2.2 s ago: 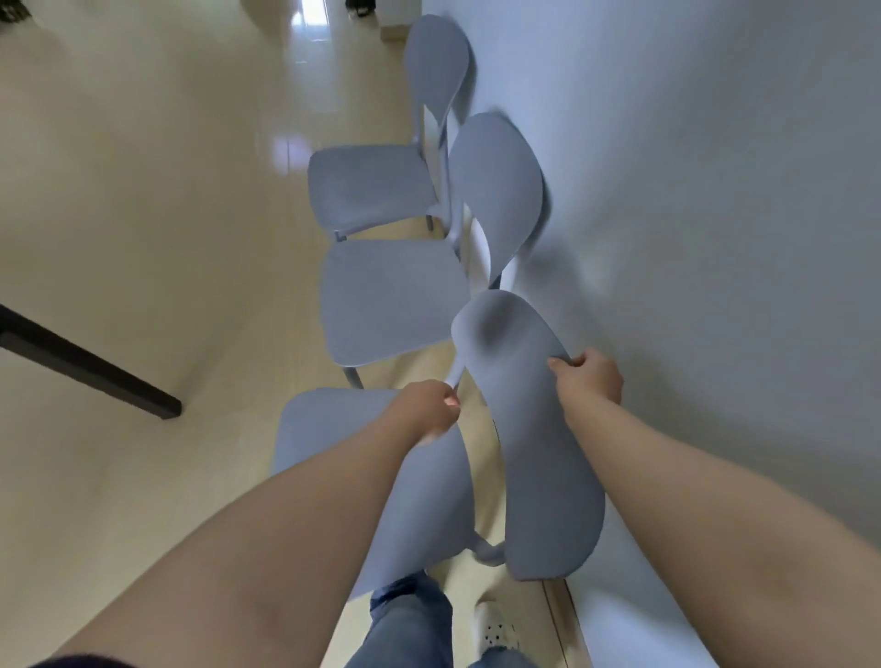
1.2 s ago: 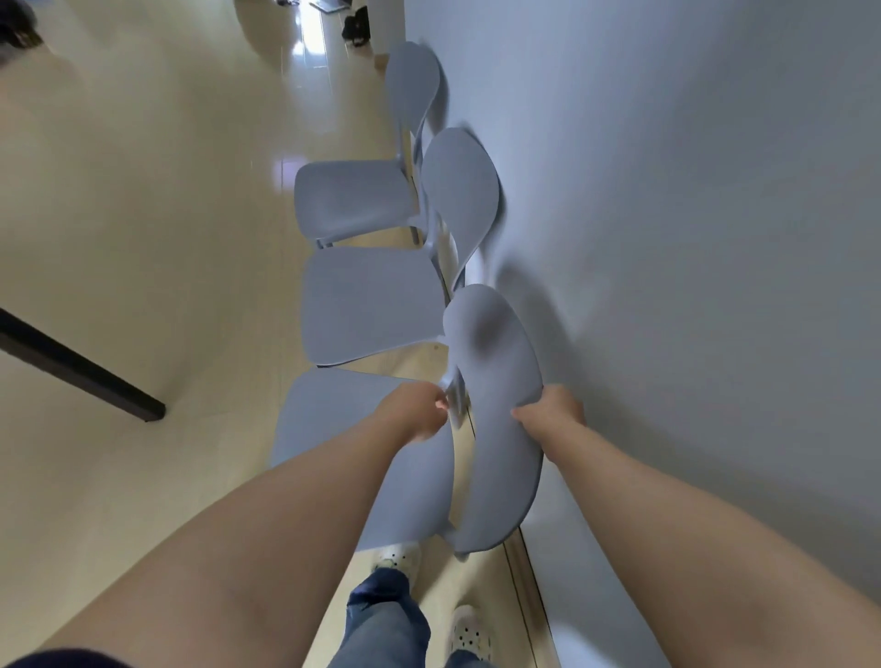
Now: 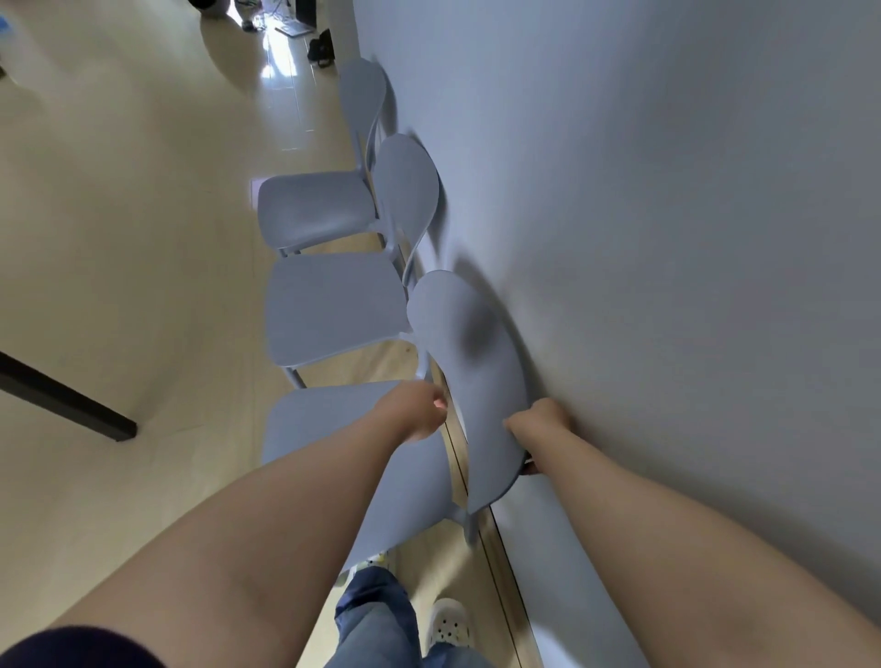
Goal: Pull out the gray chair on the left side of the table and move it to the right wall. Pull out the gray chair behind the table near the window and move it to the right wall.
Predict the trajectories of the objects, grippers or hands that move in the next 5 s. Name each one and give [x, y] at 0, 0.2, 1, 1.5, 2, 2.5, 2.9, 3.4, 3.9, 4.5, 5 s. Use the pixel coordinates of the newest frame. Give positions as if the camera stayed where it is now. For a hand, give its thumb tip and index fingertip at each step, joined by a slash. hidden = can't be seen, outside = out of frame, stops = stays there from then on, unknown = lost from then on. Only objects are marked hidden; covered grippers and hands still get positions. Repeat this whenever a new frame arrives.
gray plastic chair: [420, 448] [425, 466] [409, 494] [345, 413] stops
left hand: [434, 402]/[440, 405] [444, 422]/[449, 419] [387, 470]/[401, 458] outside unknown
right hand: [511, 432]/[513, 424] [520, 450]/[526, 459] [529, 427]/[544, 408] outside outside unknown

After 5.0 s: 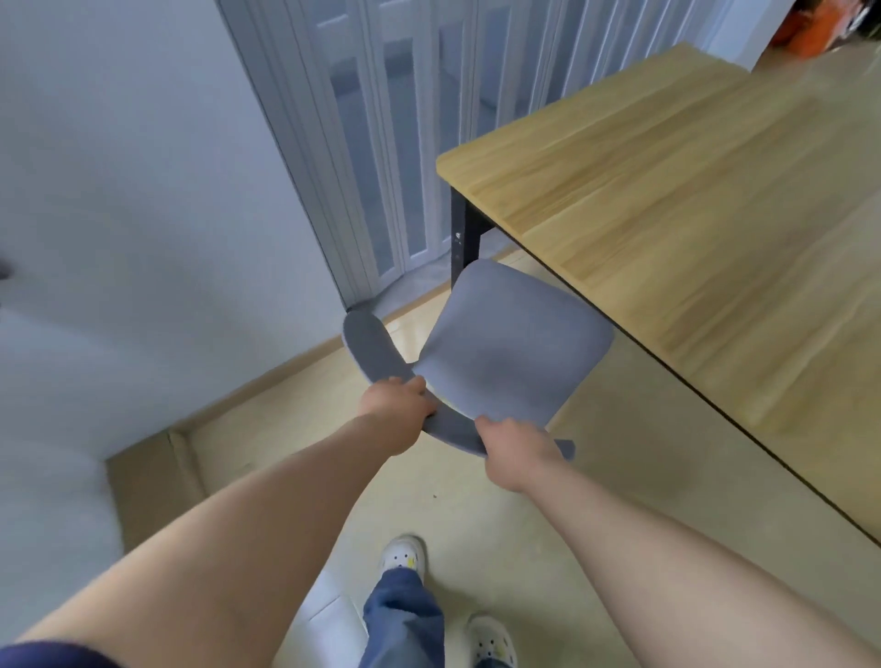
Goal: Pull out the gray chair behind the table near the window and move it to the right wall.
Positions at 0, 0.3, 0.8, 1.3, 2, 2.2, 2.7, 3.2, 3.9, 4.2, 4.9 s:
gray plastic chair with white sticker: [489, 365] [486, 400] [469, 461] [487, 554] outside outside outside outside outside outside outside
left hand: [410, 409]/[433, 401] [414, 529]/[441, 504] outside outside outside outside unknown
right hand: [505, 443]/[489, 426] [530, 553]/[508, 526] outside outside outside outside unknown

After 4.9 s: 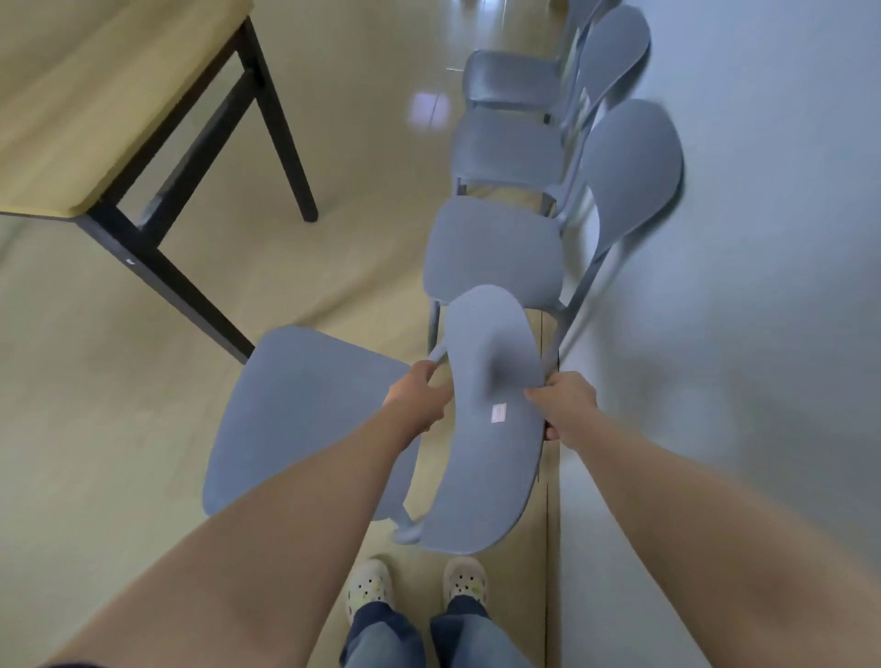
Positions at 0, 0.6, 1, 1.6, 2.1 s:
gray plastic chair with white sticker: [385, 434] [522, 444] [532, 445] [551, 446] [560, 448]
left hand: [448, 386]/[436, 362] [557, 388]/[563, 389] [556, 395]/[563, 398] [544, 400]/[544, 399] [524, 391]/[536, 397]
right hand: [531, 393]/[530, 397] [667, 423]/[675, 429] [672, 398]/[678, 406] [718, 398]/[734, 402] [740, 408]/[745, 401]

